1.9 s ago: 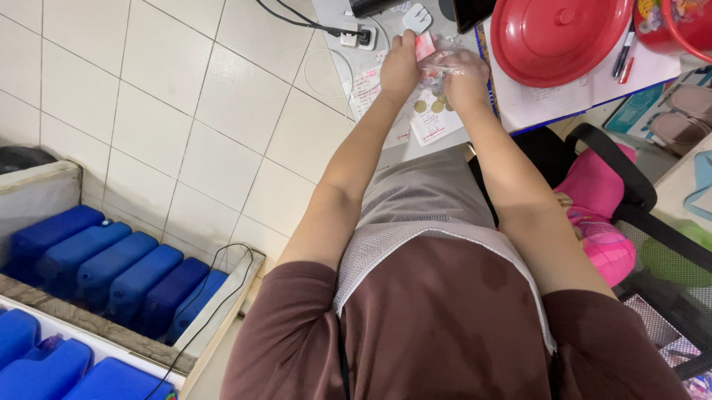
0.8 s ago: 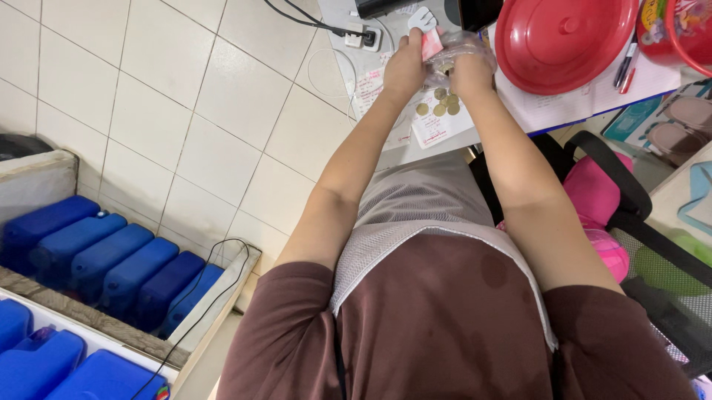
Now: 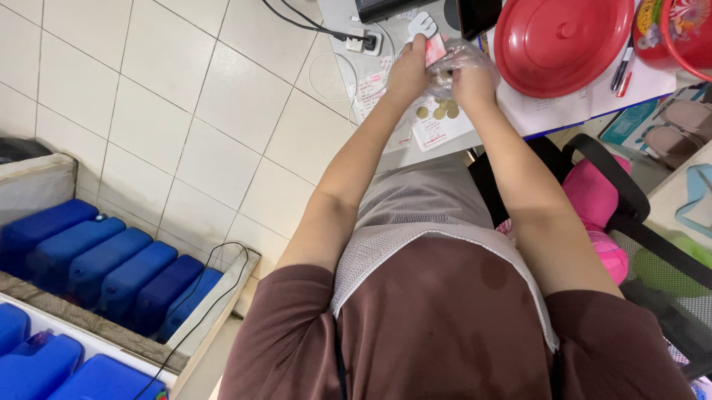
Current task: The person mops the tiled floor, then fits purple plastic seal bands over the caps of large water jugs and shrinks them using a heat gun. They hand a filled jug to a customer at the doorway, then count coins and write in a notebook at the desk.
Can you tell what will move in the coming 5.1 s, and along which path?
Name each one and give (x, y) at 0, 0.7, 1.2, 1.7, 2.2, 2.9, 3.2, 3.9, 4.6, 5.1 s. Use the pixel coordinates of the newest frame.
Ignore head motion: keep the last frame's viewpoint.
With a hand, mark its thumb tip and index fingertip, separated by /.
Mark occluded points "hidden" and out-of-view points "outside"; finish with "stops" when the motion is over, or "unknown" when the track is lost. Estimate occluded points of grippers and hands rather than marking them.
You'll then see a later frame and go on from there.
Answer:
clear plastic bag: (458, 63) (458, 63) (454, 65) (540, 118) (622, 168) (674, 225) stops
small pink packet: (435, 48) (462, 74) (437, 70) (530, 119) (620, 166) (673, 221) stops
left hand: (433, 66)/(429, 31) (454, 80)/(470, 56) (427, 79)/(455, 43) (473, 102)/(488, 84) (468, 92)/(493, 54) (426, 100)/(434, 70) (412, 85)/(412, 72) (433, 90)/(436, 67) (651, 97)/(694, 84) (518, 78)/(535, 62)
right hand: (452, 65)/(443, 52) (489, 92)/(500, 80) (488, 62)/(491, 62) (459, 97)/(471, 66) (644, 191)/(653, 186) outside/(711, 222) (550, 143)/(545, 127) (474, 87)/(465, 76) outside outside

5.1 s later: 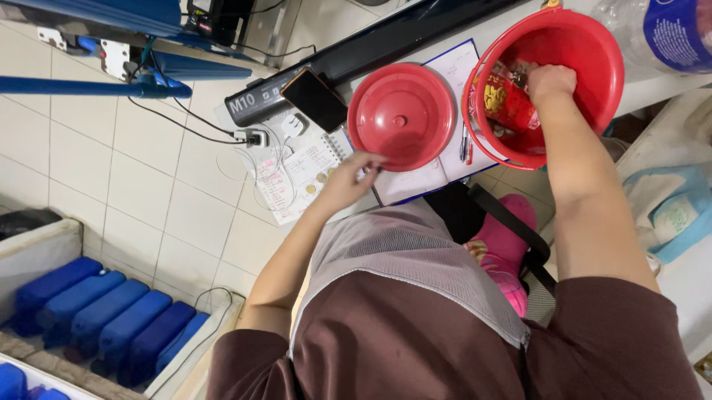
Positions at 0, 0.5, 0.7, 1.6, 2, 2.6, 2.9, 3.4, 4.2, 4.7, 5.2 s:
left hand: (373, 173)/(383, 160) (319, 165)/(314, 157) (344, 163)/(334, 152) (319, 161)/(326, 147) (310, 161)/(329, 149) (319, 172)/(317, 162) (328, 181)/(320, 174) (334, 184)/(325, 182) stops
right hand: (530, 74)/(532, 68) (564, 75)/(560, 72) (449, 131)/(450, 124) (355, 153)/(357, 143) (357, 153)/(360, 146) (359, 177)/(356, 156) (357, 179)/(354, 165) (358, 167)/(366, 162) (359, 173)/(357, 161) (349, 169)/(349, 158) (345, 169)/(350, 161)

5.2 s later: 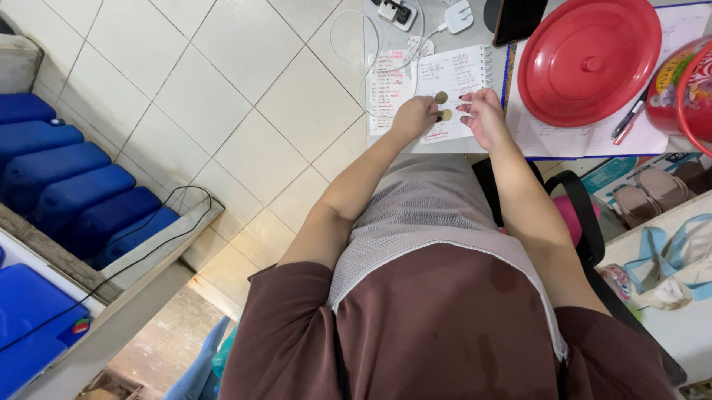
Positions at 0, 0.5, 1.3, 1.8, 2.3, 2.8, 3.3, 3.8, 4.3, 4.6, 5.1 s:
handful of gold coins: (444, 107) (443, 107) (483, 114) (469, 93) (547, 94) (624, 94) (657, 93) (659, 78) hidden hidden hidden
red plastic bucket: (683, 93) (683, 93) (683, 93) (683, 93) (683, 93) (683, 93) (683, 93) (677, 82) (661, 74) (663, 70) (616, 128)
round red bucket lid: (590, 61) (590, 61) (590, 61) (590, 61) (590, 61) (590, 61) (590, 61) (562, 61) (649, 65) (704, 80) (648, 135)
left hand: (443, 114)/(437, 108) (448, 120)/(442, 105) (453, 109)/(439, 105) (429, 53)/(459, 57) (524, 85)/(538, 62) (608, 82)/(638, 59) (641, 91)/(692, 40) (570, 65)/(567, 40) (654, 66)/(657, 42) outside (661, 89)/(630, 84)
right hand: (461, 99)/(471, 92) (440, 103)/(440, 86) (484, 102)/(476, 84) (478, 81)/(469, 66) (561, 88)/(555, 63) (662, 97)/(637, 65) (705, 95)/(692, 65) outside outside/(689, 126) outside (654, 196)/(670, 193)

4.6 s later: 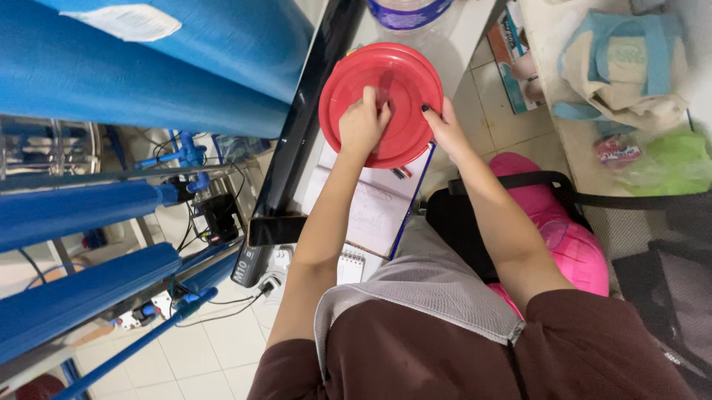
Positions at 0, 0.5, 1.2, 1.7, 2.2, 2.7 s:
red plastic bucket: (384, 102) (424, 129) (551, 75) (598, 57) (616, 58) (616, 58)
round red bucket lid: (379, 108) (430, 120) (560, 69) (606, 50) (621, 53) (621, 53)
cream and blue tote bag: (621, 69) (621, 69) (675, 67) (696, 112) (663, 120) (620, 123)
left hand: (388, 101)/(376, 95) (383, 125)/(378, 134) (526, 52)/(529, 60) (584, 32)/(577, 45) (556, 118)/(554, 120) (394, 240)/(345, 216)
right hand: (424, 100)/(424, 89) (477, 138)/(482, 122) outside outside (634, 132)/(660, 133) (395, 182)/(378, 162)

